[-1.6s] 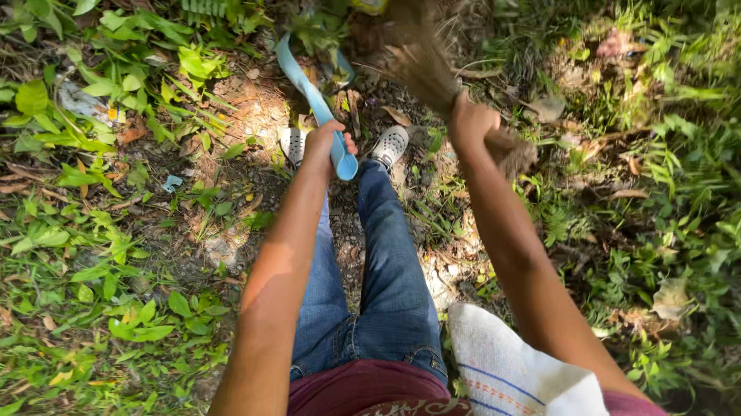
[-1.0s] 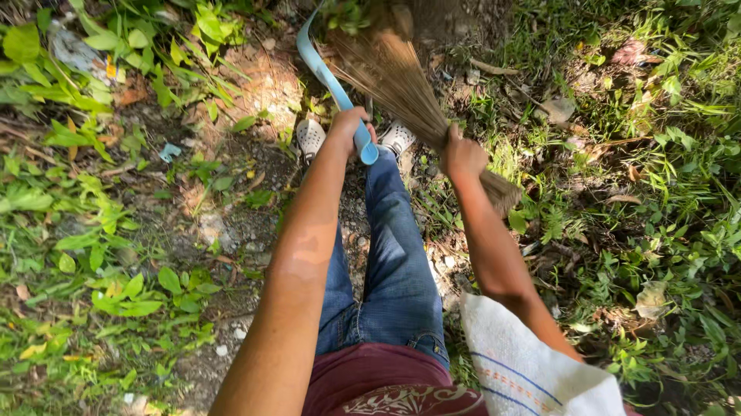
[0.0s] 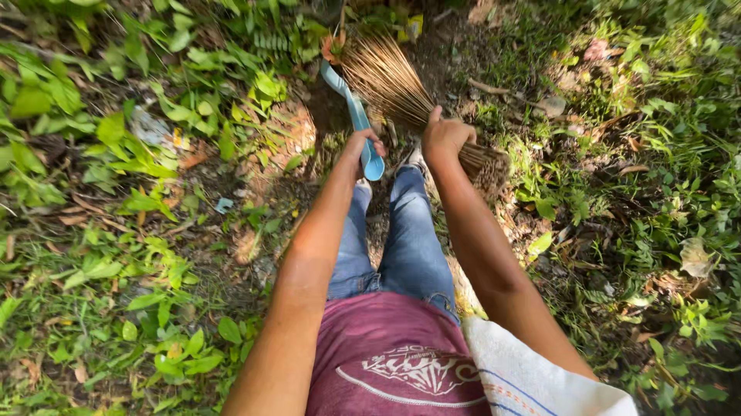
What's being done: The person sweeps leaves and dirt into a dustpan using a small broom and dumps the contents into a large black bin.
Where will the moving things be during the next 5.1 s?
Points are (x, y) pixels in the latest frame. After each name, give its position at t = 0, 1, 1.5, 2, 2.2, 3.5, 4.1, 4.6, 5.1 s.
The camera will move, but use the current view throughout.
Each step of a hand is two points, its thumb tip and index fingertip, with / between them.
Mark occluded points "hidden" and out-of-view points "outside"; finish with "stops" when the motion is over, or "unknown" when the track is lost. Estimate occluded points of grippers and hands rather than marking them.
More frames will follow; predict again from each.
light blue long-handled dustpan: (347, 95) outside outside outside outside (313, 61) (319, 39) outside outside
small brown stick broom: (411, 104) outside outside outside outside (362, 114) (439, 93) (426, 69) outside
left hand: (376, 132)/(378, 137) outside outside outside outside (334, 130)/(303, 97) (363, 136)/(338, 119) (371, 70)/(352, 54) (306, 4)/outside
right hand: (436, 130)/(440, 104) outside (667, 77)/(704, 34) (722, 64)/outside (671, 96)/(704, 56) (360, 153)/(357, 152) (435, 120)/(427, 120) (420, 100)/(413, 106) (448, 11)/(439, 16)

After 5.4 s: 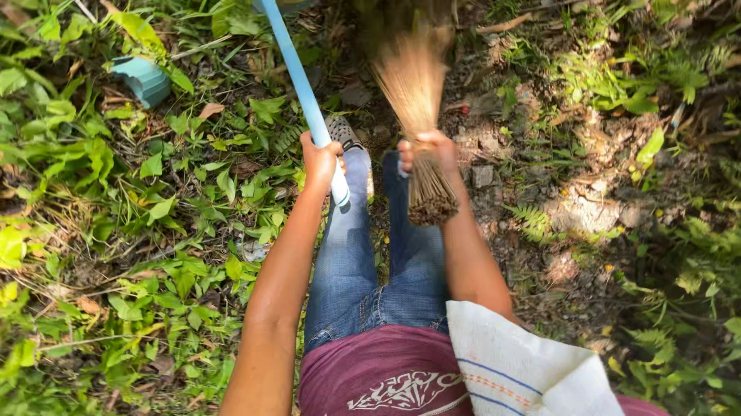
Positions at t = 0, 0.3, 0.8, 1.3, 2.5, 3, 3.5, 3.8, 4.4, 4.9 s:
light blue long-handled dustpan: (289, 58) (319, 61) (382, 69) (392, 31) (402, 23) (432, 69) (435, 85) (461, 98) (628, 166) outside
small brown stick broom: (419, 116) (453, 99) (551, 111) (496, 151) (432, 137) (438, 140) (442, 144) (443, 162) (592, 221) (721, 229)
left hand: (339, 148)/(317, 131) (351, 151)/(335, 137) (390, 136)/(386, 140) (404, 71)/(402, 73) (390, 87)/(387, 88) (429, 106)/(425, 108) (428, 124)/(424, 124) (431, 136)/(427, 141) (557, 191)/(550, 195) (638, 185)/(628, 193)
right hand: (420, 130)/(412, 129) (460, 117)/(450, 112) (523, 135)/(544, 123) (473, 210)/(503, 175) (411, 185)/(441, 165) (414, 178)/(441, 158) (414, 174)/(443, 160) (405, 194)/(440, 183) (566, 234)/(577, 232) (643, 248)/(698, 230)

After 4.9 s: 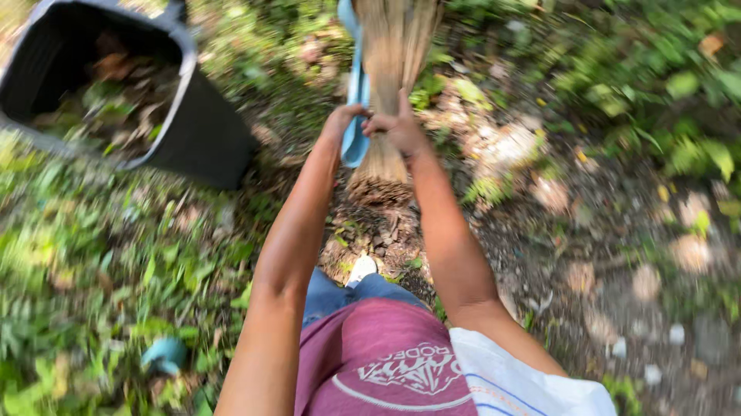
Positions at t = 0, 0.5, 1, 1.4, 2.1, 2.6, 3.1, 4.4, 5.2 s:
light blue long-handled dustpan: (357, 58) (153, 71) (131, 120) (122, 117) (374, 56) (472, 155) (405, 178) (395, 162) (389, 147)
small brown stick broom: (391, 81) (216, 90) (210, 140) (216, 133) (411, 96) (513, 185) (486, 218) (464, 132) (464, 135)
left hand: (365, 109)/(369, 115) (198, 97)/(175, 85) (237, 185)/(223, 193) (238, 179)/(217, 187) (386, 112)/(387, 114) (464, 184)/(470, 185) (478, 196)/(486, 202) (455, 156)/(470, 157) (466, 152)/(486, 154)
right hand: (375, 121)/(406, 91) (220, 120)/(224, 49) (244, 193)/(253, 170) (255, 176)/(256, 174) (401, 130)/(429, 94) (473, 209)/(481, 191) (502, 212)/(495, 213) (456, 185)/(479, 172) (464, 141)/(525, 137)

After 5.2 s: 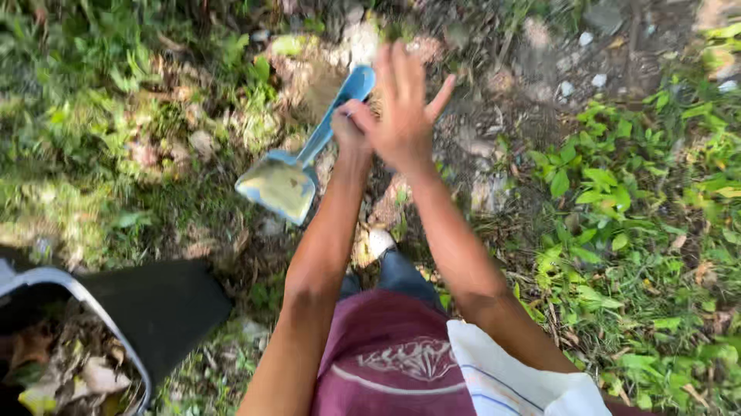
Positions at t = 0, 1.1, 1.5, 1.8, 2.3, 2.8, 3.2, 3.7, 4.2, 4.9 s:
light blue long-handled dustpan: (299, 168) (314, 169) (291, 169) (305, 187) (302, 208) (282, 228) (270, 229) (273, 232) (254, 237) (232, 228)
small brown stick broom: (333, 98) (372, 134) (398, 155) (449, 153) (386, 200) (348, 222) (364, 238) (374, 245) (374, 213) (347, 136)
left hand: (350, 107)/(363, 92) (348, 175)/(362, 163) (343, 203)/(341, 197) (337, 210)/(338, 216) (345, 249)/(336, 251) (311, 256)/(303, 256) (303, 258)/(293, 259) (303, 258)/(293, 259) (295, 266)/(285, 270) (293, 257)/(284, 262)
right hand: (352, 117)/(384, 64) (377, 141)/(368, 147) (413, 170)/(410, 175) (441, 189)/(443, 190) (413, 223)/(416, 229) (375, 241)/(377, 248) (360, 246)/(361, 252) (366, 251)/(365, 255) (366, 237)/(371, 236) (379, 162)/(368, 136)

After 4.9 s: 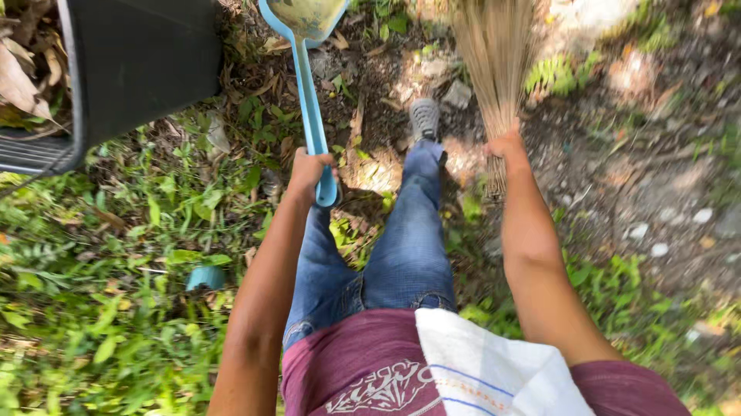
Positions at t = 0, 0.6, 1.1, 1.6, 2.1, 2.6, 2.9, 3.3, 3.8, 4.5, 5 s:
light blue long-handled dustpan: (303, 58) (371, 45) (361, 78) (338, 144) (331, 199) (313, 231) (307, 237) (267, 237) (226, 252) (251, 212) (279, 160)
small brown stick broom: (498, 87) outside outside (461, 51) (370, 261) (381, 196) (381, 146) (325, 199) (261, 215) (279, 163) (412, 56)
left hand: (332, 158)/(318, 151) (412, 133)/(410, 134) (417, 144)/(404, 142) (404, 177)/(383, 176) (379, 215)/(363, 212) (361, 238)/(348, 238) (355, 248)/(344, 246) (310, 235)/(303, 238) (272, 254)/(266, 255) (306, 228)/(301, 229) (348, 202)/(338, 199)
right hand: (489, 147)/(511, 110) (647, 88)/(672, 26) outside (546, 101)/(531, 42) (410, 226)/(413, 230) (414, 209)/(416, 210) (392, 173)/(396, 173) (330, 203)/(335, 208) (266, 215)/(271, 222) (275, 161)/(279, 160) (463, 99)/(446, 56)

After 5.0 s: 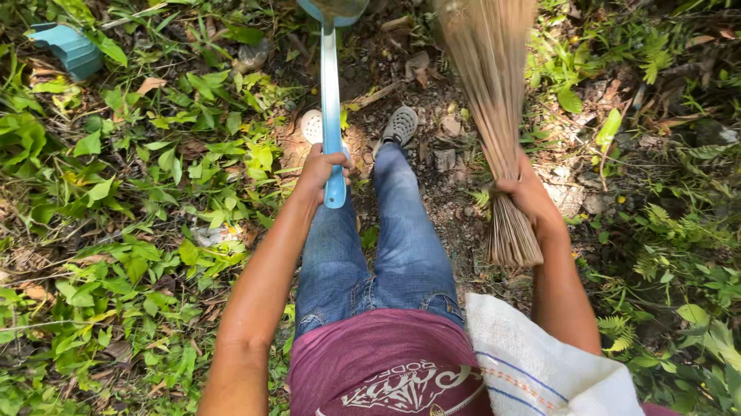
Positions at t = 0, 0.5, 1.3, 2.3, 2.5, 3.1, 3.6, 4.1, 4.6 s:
light blue long-handled dustpan: (330, 64) (363, 67) (358, 63) (344, 35) (348, 34) (368, 82) (324, 165) (236, 237) (317, 175)
small brown stick broom: (498, 121) (570, 56) (451, 84) (532, 9) outside (439, 72) (394, 153) (338, 196) (543, 82)
left hand: (345, 159)/(335, 147) (381, 139)/(374, 136) (387, 90)/(382, 89) (377, 40)/(373, 38) (384, 45)/(379, 44) (410, 114)/(410, 116) (385, 164)/(384, 168) (326, 220)/(328, 221) (414, 192)/(343, 164)
right hand: (496, 183)/(512, 146) (577, 76)/(587, 54) (494, 101)/(490, 73) (575, 24)/outside (561, 1)/outside (473, 97)/(463, 65) (432, 172)/(412, 146) (392, 207)/(352, 188) (569, 90)/(552, 17)

